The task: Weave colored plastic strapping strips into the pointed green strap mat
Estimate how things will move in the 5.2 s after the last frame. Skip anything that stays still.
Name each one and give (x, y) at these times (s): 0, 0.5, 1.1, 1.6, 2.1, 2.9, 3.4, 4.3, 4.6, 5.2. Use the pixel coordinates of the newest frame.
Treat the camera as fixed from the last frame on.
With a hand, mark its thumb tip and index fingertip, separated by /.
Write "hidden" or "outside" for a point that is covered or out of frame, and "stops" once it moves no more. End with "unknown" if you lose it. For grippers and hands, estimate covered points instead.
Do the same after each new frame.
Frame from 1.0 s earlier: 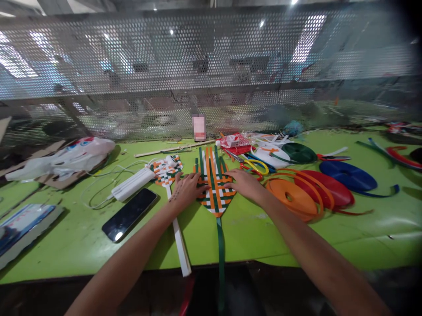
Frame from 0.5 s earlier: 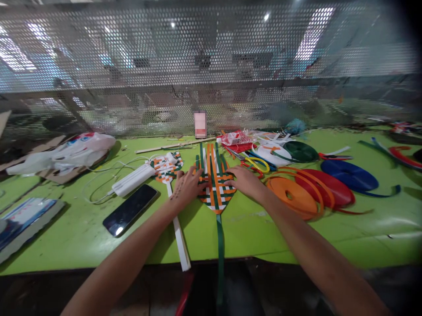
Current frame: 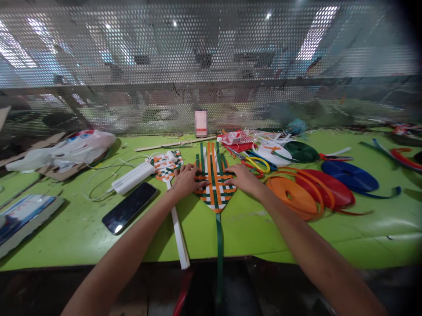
left hand: (209, 182)/(201, 173) (209, 182)/(201, 174) (208, 181)/(201, 174) (207, 180)/(201, 174) (203, 181)/(207, 174) (206, 180)/(208, 177) (205, 180)/(207, 177) (237, 187)/(234, 181) stops
right hand: (226, 182)/(224, 172) (225, 183)/(223, 174) (225, 182)/(224, 174) (225, 183)/(224, 175) (225, 183)/(224, 175) (225, 184)/(223, 172) (226, 184)/(223, 171) (249, 150)/(255, 154) (242, 162)/(246, 165) (240, 167)/(243, 169)

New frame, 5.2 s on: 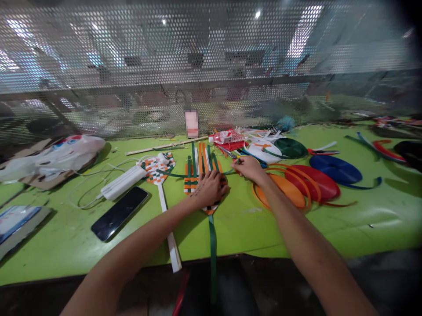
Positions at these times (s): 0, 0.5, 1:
right hand: (231, 166)/(234, 168) (225, 164)/(224, 167) (222, 163)/(225, 171)

